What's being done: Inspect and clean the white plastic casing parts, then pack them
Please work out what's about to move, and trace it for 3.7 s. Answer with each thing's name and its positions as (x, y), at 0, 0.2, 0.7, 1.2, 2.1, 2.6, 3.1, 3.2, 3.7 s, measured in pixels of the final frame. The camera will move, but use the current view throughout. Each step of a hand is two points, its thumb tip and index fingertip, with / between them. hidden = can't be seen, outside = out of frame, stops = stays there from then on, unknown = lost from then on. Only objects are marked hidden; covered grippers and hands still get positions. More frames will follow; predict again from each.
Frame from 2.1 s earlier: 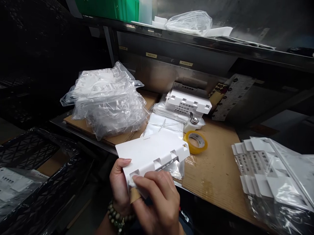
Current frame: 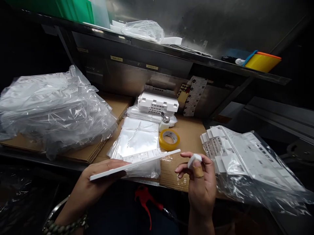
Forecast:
white plastic casing: (133, 164) (131, 166) (137, 154) (133, 153) (120, 157) (123, 164) (127, 171) (132, 175) (142, 170)
small white wipe: (195, 160) (171, 160) (157, 164) (124, 191) (172, 159) (183, 150) (178, 143) (182, 142) (141, 145)
left hand: (128, 174)/(124, 164) (127, 175)/(127, 170) (117, 152)/(125, 145) (121, 149)/(118, 138) (90, 152)/(98, 152) unknown
right hand: (197, 161)/(193, 157) (172, 163)/(168, 157) (158, 170)/(156, 165) (125, 192)/(118, 189) (174, 164)/(170, 160) (182, 152)/(180, 146) (179, 144)/(177, 140) (181, 143)/(179, 140) (149, 150)/(146, 141)

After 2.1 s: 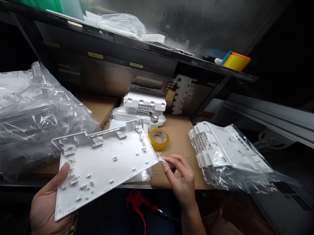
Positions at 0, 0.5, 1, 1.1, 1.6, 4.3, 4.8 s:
white plastic casing: (105, 164) (111, 172) (115, 178) (121, 181) (129, 178) outside (89, 230)
small white wipe: (161, 159) (171, 150) (166, 143) (170, 142) (124, 152) hidden hidden
red air blow gun: (139, 202) (139, 202) (139, 202) (139, 202) hidden hidden (127, 215)
right hand: (164, 165)/(160, 161) (170, 151)/(168, 146) (168, 144)/(165, 140) (169, 143)/(167, 139) (134, 155)/(128, 147) unknown

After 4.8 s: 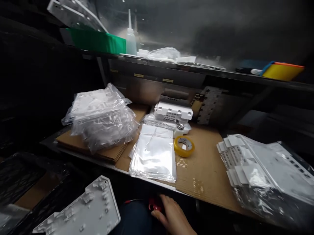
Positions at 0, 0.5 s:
white plastic casing: (124, 209) (181, 197)
right hand: (152, 215)/(155, 199) (219, 195)/(206, 192)

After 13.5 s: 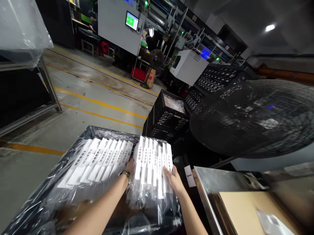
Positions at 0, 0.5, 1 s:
stack of bagged white casings: (152, 168) (146, 168) (145, 168)
right hand: (167, 165)/(168, 162) (156, 162)/(162, 156) (152, 162)/(154, 155)

